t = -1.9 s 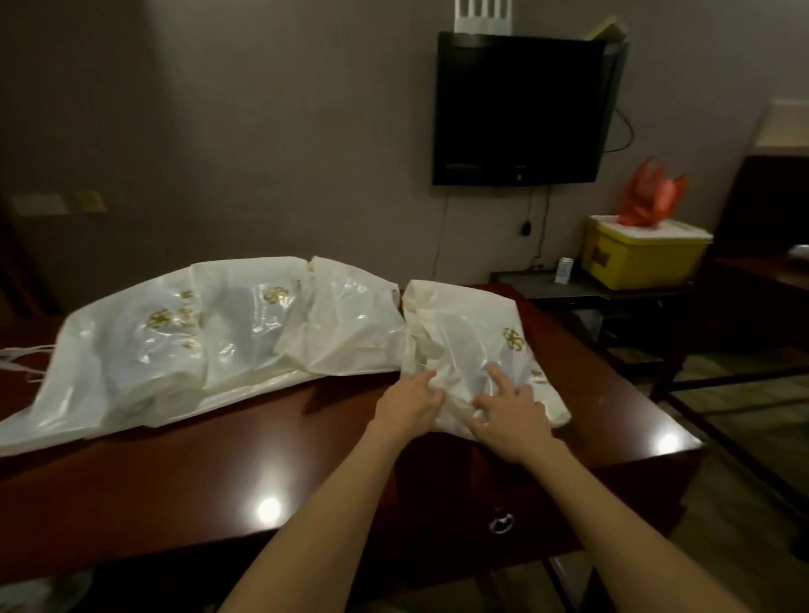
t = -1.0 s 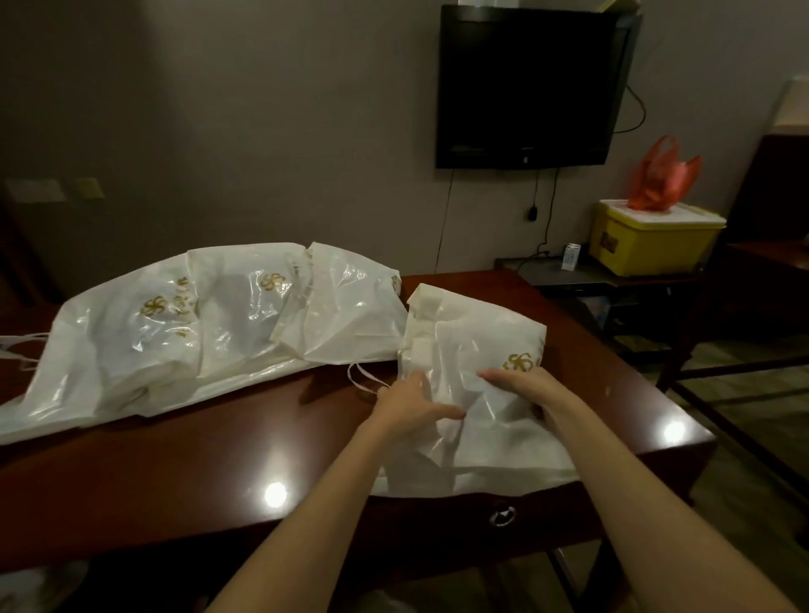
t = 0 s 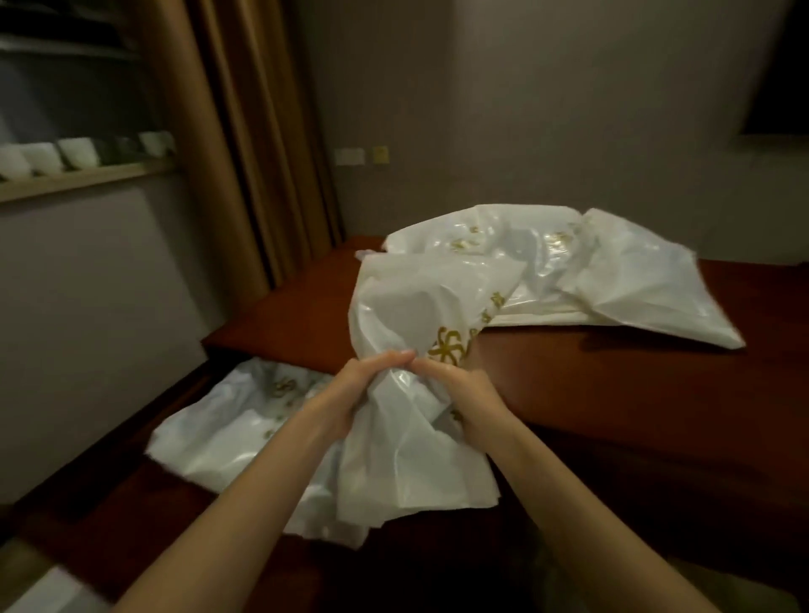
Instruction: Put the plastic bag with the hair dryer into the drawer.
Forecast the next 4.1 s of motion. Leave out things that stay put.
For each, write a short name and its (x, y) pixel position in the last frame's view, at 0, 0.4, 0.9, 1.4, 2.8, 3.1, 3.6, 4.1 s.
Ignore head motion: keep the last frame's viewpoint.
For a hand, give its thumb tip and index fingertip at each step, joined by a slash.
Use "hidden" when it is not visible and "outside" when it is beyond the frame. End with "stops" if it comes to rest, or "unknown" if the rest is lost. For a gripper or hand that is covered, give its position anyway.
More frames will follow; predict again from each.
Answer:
white plastic bag with gold logo: (415, 379) (225, 476) (204, 500) (211, 512) (158, 543) (157, 535) (160, 535) (160, 500)
left hand: (420, 358)/(420, 364) (227, 433)/(233, 440) (158, 490)/(153, 513) (215, 474)/(176, 444) (194, 464)/(170, 414) (217, 453)/(205, 424) (185, 495)/(165, 446) (249, 409)/(229, 413)
right hand: (402, 361)/(418, 357) (243, 443)/(254, 414) (216, 480)/(232, 449) (180, 422)/(194, 383) (145, 566)/(156, 496) (126, 601)/(171, 498) (167, 594)/(191, 518) (273, 450)/(285, 402)

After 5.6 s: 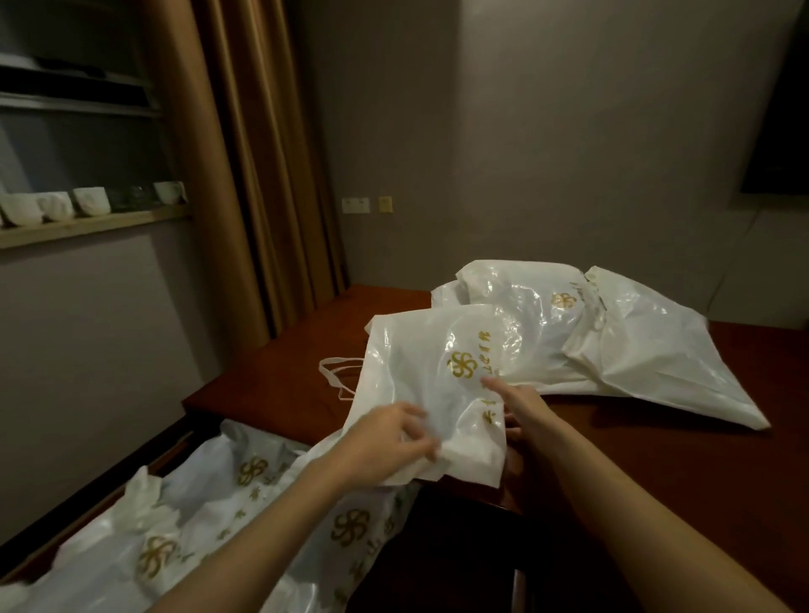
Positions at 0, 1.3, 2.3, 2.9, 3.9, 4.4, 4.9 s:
white plastic bag with gold logo: (430, 386) (407, 487) outside outside outside (417, 589) (411, 591)
wooden drawer with ring pull: (253, 569) (253, 569) (253, 569) (253, 569) (253, 569) outside outside
left hand: (445, 438)/(440, 452) (408, 428)/(390, 419) outside/(411, 594) outside/(360, 607) outside/(379, 576) outside/(397, 539) outside/(378, 574)
right hand: (477, 379)/(477, 392) (404, 447)/(397, 428) (373, 570)/(393, 522) (358, 538)/(379, 488) (411, 550)/(441, 521) outside/(436, 525) outside/(409, 532)

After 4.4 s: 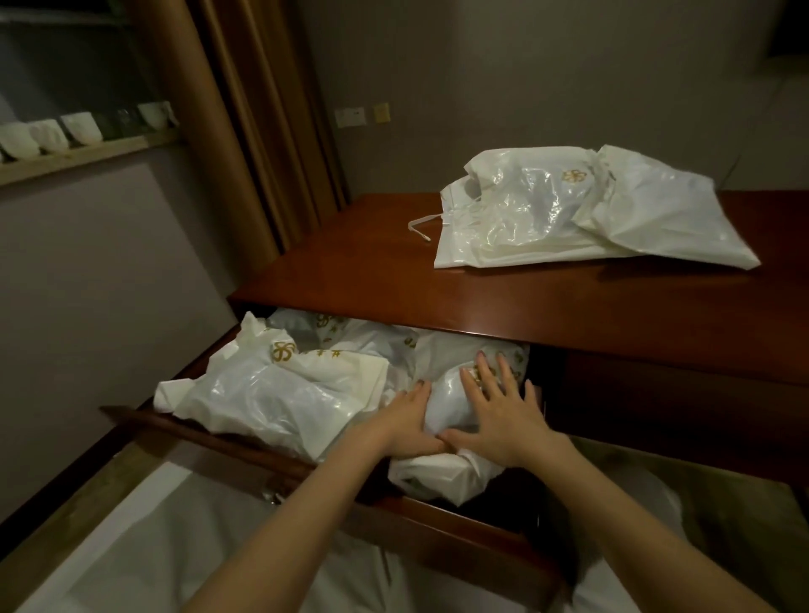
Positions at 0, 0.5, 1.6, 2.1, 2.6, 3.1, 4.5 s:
white plastic bag with gold logo: (281, 392) (281, 392) (300, 351) (291, 315) (291, 315) (311, 351) (300, 348)
white plastic bag with gold logo: (451, 411) (446, 410) (390, 333) stops
wooden drawer with ring pull: (335, 474) (333, 467) (342, 424) (370, 360) (376, 356) (356, 410) (366, 423)
left hand: (458, 444)/(432, 378) (421, 452)/(419, 400) (356, 381)/(354, 359) (378, 354)/(351, 303) (385, 358)/(363, 304) (298, 351)/(270, 328) (285, 365)/(257, 334)
right hand: (437, 433)/(464, 363) (424, 444)/(442, 368) (365, 462)/(381, 393) (399, 363)/(431, 298) (403, 372)/(399, 341) (352, 387)/(363, 398) (273, 423)/(266, 360)

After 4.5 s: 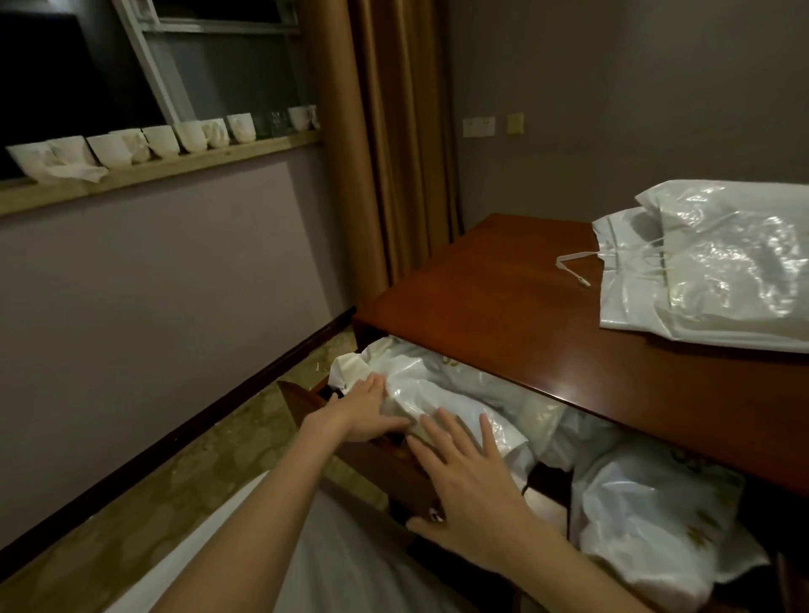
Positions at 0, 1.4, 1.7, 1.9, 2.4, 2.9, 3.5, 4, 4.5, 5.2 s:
wooden drawer with ring pull: (487, 499) (535, 424) stops
left hand: (412, 417)/(382, 369) (741, 464)/(737, 425) outside outside outside outside outside outside outside outside
right hand: (404, 502)/(401, 417) outside outside outside outside unknown

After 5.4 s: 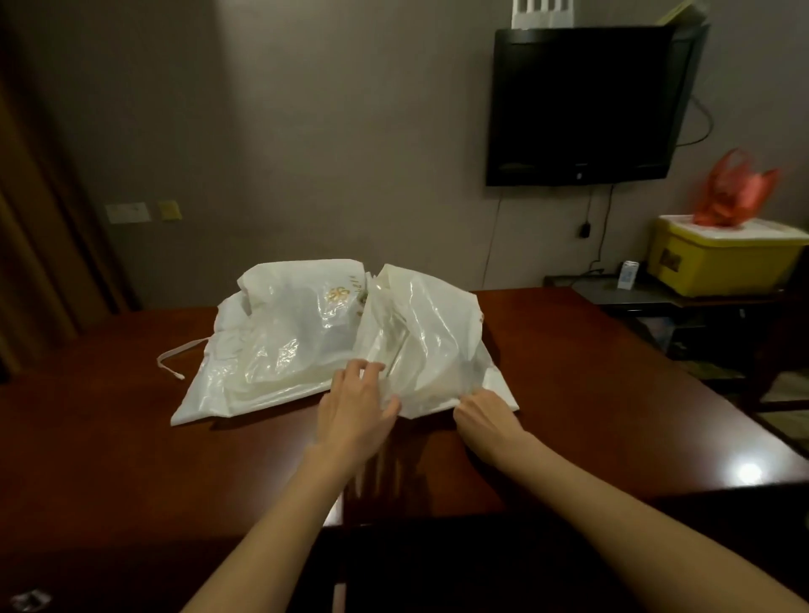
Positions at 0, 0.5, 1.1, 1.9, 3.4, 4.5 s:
white plastic bag with gold logo: (423, 341) (461, 437) (467, 445) (446, 453) outside outside
left hand: (395, 388)/(381, 360) (458, 466)/(433, 416) (419, 408)/(377, 383) (436, 400)/(405, 385) outside outside/(378, 573)
right hand: (464, 410)/(467, 419) (498, 521)/(527, 546) (499, 372)/(521, 390) (455, 408)/(453, 412) (552, 566)/outside outside/(427, 550)

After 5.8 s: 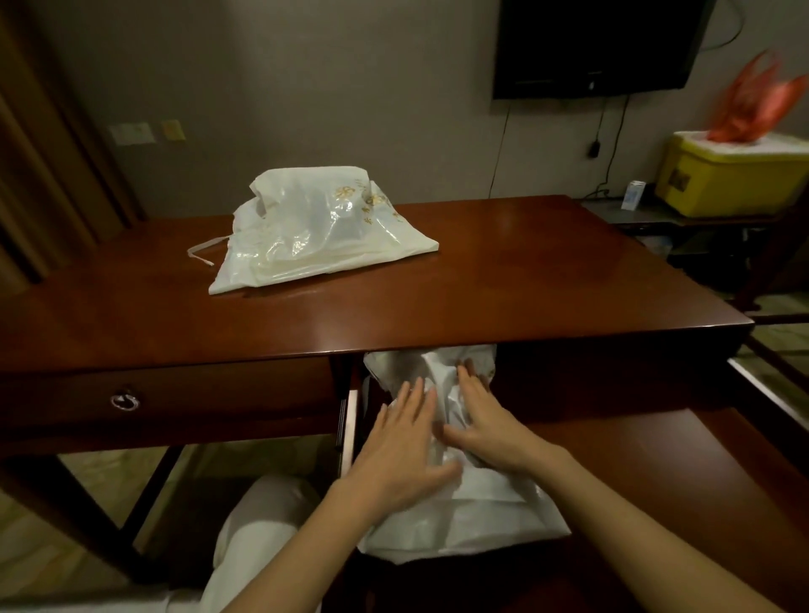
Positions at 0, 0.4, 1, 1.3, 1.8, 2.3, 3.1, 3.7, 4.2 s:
white plastic bag with gold logo: (449, 455) (454, 457) (446, 444) (440, 434) stops
white plastic bag with gold logo: (311, 217) (311, 217) (311, 217) (311, 217) (312, 212) (320, 227) (383, 313) (380, 285) (388, 293)
left hand: (461, 451)/(434, 374) (468, 501)/(430, 379) (435, 444)/(417, 379) (378, 350)/(378, 336) (287, 275)/(272, 254) (298, 280)/(280, 265) (385, 285)/(349, 264) (405, 281)/(372, 237) (375, 245)/(350, 253)
right hand: (427, 425)/(459, 361) (458, 457)/(458, 368) (448, 424)/(448, 365) (418, 312)/(416, 301) (379, 232)/(387, 236) (376, 257)/(386, 258) (377, 254)/(394, 273) (394, 246)/(384, 252) (400, 246)/(389, 252)

